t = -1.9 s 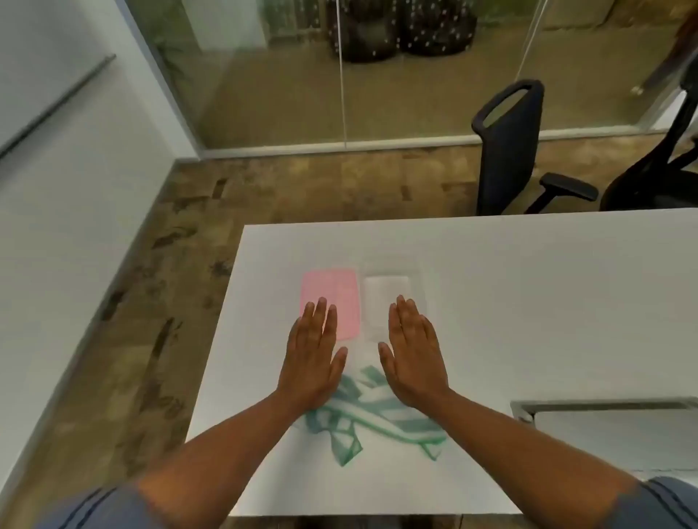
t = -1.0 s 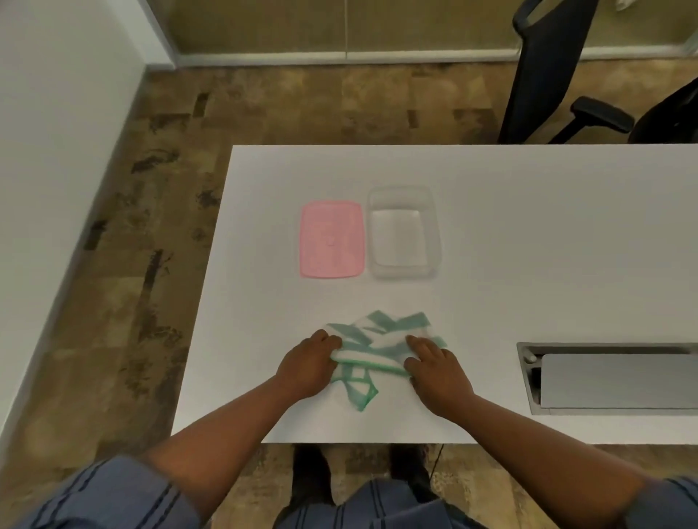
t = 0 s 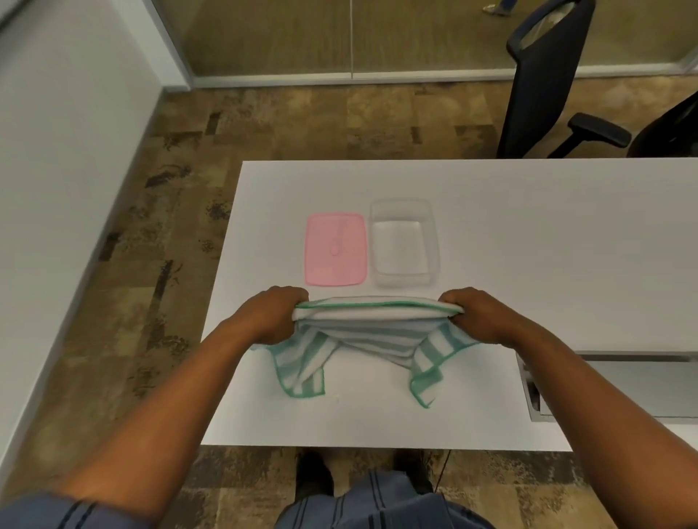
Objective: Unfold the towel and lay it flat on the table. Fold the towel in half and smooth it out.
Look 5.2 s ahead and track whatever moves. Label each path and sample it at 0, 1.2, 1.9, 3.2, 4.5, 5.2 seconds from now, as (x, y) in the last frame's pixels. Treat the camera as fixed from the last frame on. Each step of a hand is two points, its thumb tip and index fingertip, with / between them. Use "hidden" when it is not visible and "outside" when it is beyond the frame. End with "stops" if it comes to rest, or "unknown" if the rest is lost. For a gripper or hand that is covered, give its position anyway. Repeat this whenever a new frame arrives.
green and white striped towel: (373, 330) (366, 375) (369, 364) (369, 358) (367, 363) (367, 365)
left hand: (289, 319)/(301, 317) (330, 412)/(322, 357) (340, 396)/(329, 331) (278, 311)/(287, 295) (250, 397)/(258, 385) (252, 405)/(269, 394)
right hand: (455, 317)/(448, 322) (414, 389)/(420, 348) (412, 368)/(427, 328) (460, 302)/(452, 297) (483, 405)/(478, 393) (479, 400)/(473, 393)

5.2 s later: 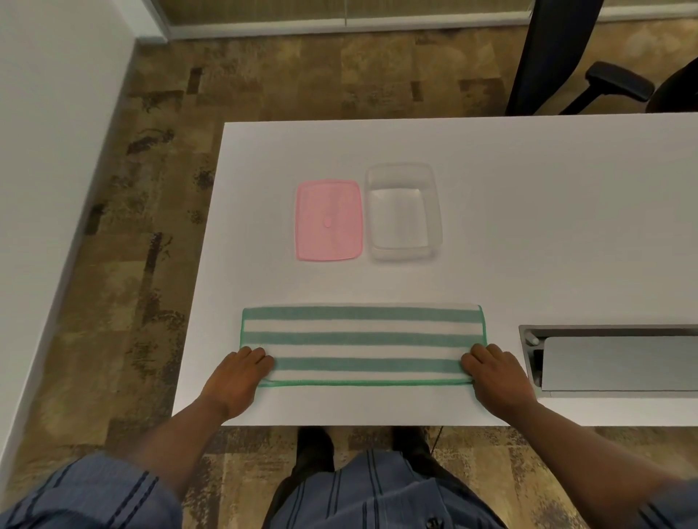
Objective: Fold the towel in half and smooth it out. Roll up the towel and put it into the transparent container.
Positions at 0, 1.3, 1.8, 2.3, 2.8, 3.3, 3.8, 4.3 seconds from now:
green and white striped towel: (364, 345) (361, 345) (364, 342) (402, 336) (424, 341) (431, 344) (430, 344) (398, 340)
left hand: (246, 386)/(263, 375) (287, 342)/(263, 321) (265, 336)/(250, 341) (365, 328)/(348, 306) (407, 344)/(405, 308) (416, 364)/(415, 323) (418, 361)/(416, 320) (384, 358)/(381, 316)
right hand: (480, 377)/(474, 371) (417, 335)/(435, 306) (350, 351)/(356, 317) (375, 317)/(362, 332) (453, 334)/(446, 328) (476, 332)/(476, 329) (446, 342)/(460, 308) (416, 339)/(431, 305)

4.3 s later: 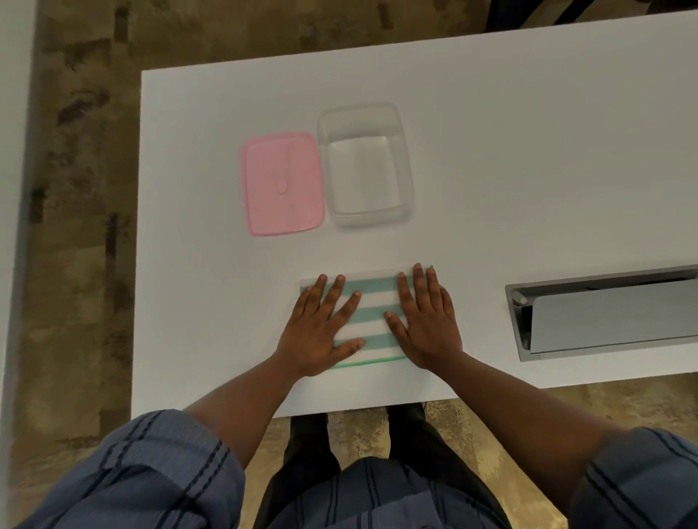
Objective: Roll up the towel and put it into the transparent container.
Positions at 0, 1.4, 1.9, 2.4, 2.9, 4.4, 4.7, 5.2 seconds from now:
green and white striped towel: (372, 317) (341, 316) (367, 313) (377, 312) (392, 315) (391, 315) (386, 314) (379, 311)
left hand: (358, 339)/(351, 292) (304, 318)/(287, 294) (354, 310)/(331, 277) (387, 307)/(364, 274) (396, 325)/(387, 281) (377, 311)/(354, 269) (369, 303)/(346, 293) (380, 299)/(374, 282)
right hand: (391, 314)/(406, 274) (348, 304)/(353, 283) (359, 305)/(350, 293) (385, 293)/(371, 295) (416, 283)/(402, 289) (411, 300)/(423, 272) (410, 303)/(420, 279) (396, 300)/(404, 275)

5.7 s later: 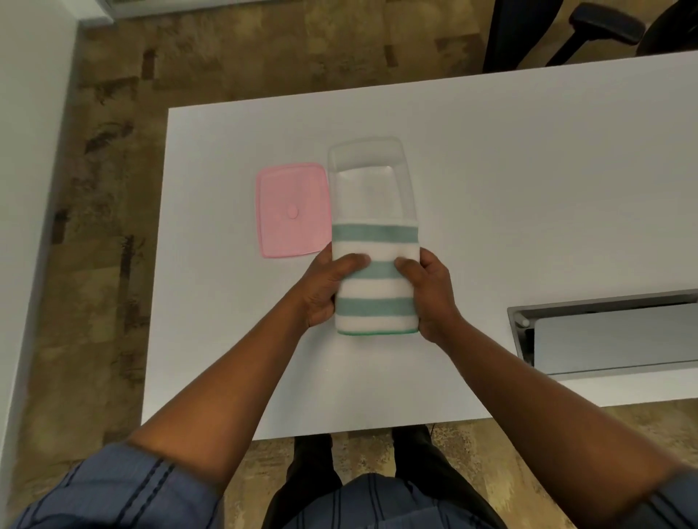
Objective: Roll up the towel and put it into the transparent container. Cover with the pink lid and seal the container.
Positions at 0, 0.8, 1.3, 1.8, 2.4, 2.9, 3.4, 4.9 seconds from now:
green and white striped towel: (376, 277) (372, 191) (371, 197) (373, 203) (367, 207) stops
pink plastic lid: (293, 210) (293, 210) (293, 210) (293, 210) (293, 210) (294, 213) (285, 212) (366, 182)
left hand: (370, 262)/(368, 245) (360, 169)/(347, 144) (361, 180)/(349, 147) (372, 222)/(376, 185) (329, 196)/(331, 187) (333, 246)/(318, 244) (317, 237)/(309, 242) (322, 213)/(324, 203)
right hand: (397, 263)/(393, 255) (391, 173)/(395, 157) (382, 200)/(408, 152) (380, 219)/(385, 197) (385, 211)/(390, 187) (394, 207)/(413, 180) (399, 210)/(414, 180) (406, 188)/(401, 182)

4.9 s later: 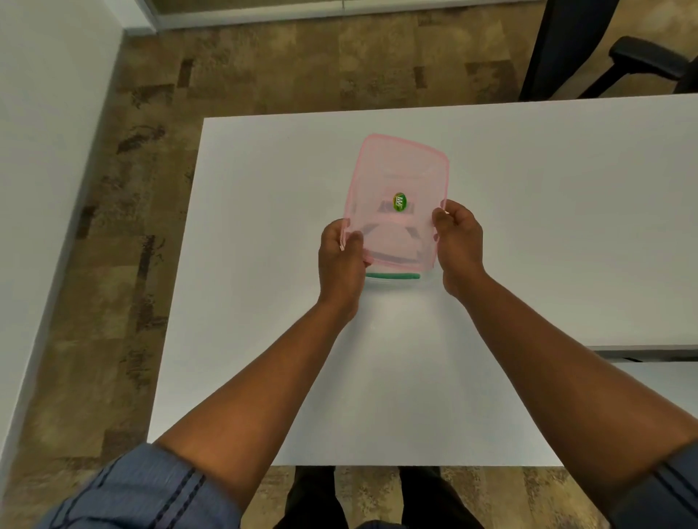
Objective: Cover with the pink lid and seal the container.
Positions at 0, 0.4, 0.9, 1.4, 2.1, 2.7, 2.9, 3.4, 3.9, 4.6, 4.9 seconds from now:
pink plastic lid: (397, 204) (395, 218) (393, 222) (394, 224) (387, 249) stops
transparent plastic container: (397, 231) (397, 231) (397, 231) (394, 235) (387, 258) (386, 263) stops
left hand: (354, 235)/(356, 225) (350, 248)/(345, 242) (351, 257)/(365, 249) (357, 259)/(351, 253) (350, 216)/(354, 223) (343, 197)/(348, 215) (339, 198)/(345, 216) (339, 200)/(341, 213) (373, 216)/(373, 206) (383, 242)/(379, 213) (374, 234)/(358, 205)
right hand: (440, 214)/(435, 207) (433, 217)/(429, 223) (435, 223)/(431, 230) (437, 225)/(430, 232) (427, 246)/(425, 241) (424, 202)/(418, 211) (425, 204)/(416, 214) (427, 205)/(418, 217) (428, 206)/(416, 214) (403, 221)/(413, 199) (403, 231)/(415, 203)

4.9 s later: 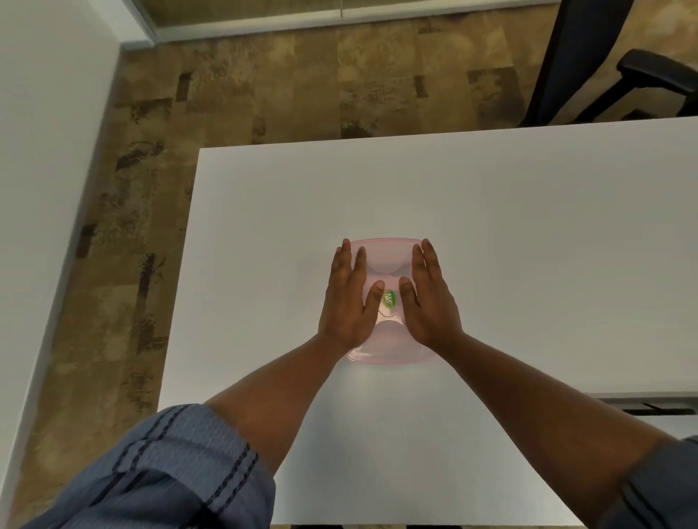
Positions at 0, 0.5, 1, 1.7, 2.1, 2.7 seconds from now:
pink plastic lid: (389, 299) (388, 299) (388, 300) (337, 293) (238, 291) (224, 288)
transparent plastic container: (389, 305) (388, 306) (388, 308) (337, 303) (235, 301) (220, 297)
left hand: (375, 281)/(359, 249) (353, 276)/(343, 255) (349, 287)/(339, 262) (291, 282)/(301, 271) (194, 278)/(208, 271) (182, 276)/(199, 271)
right hand: (406, 278)/(419, 246) (424, 278)/(427, 259) (422, 287)/(434, 264) (376, 286)/(367, 272) (271, 284)/(265, 270) (251, 282)/(253, 270)

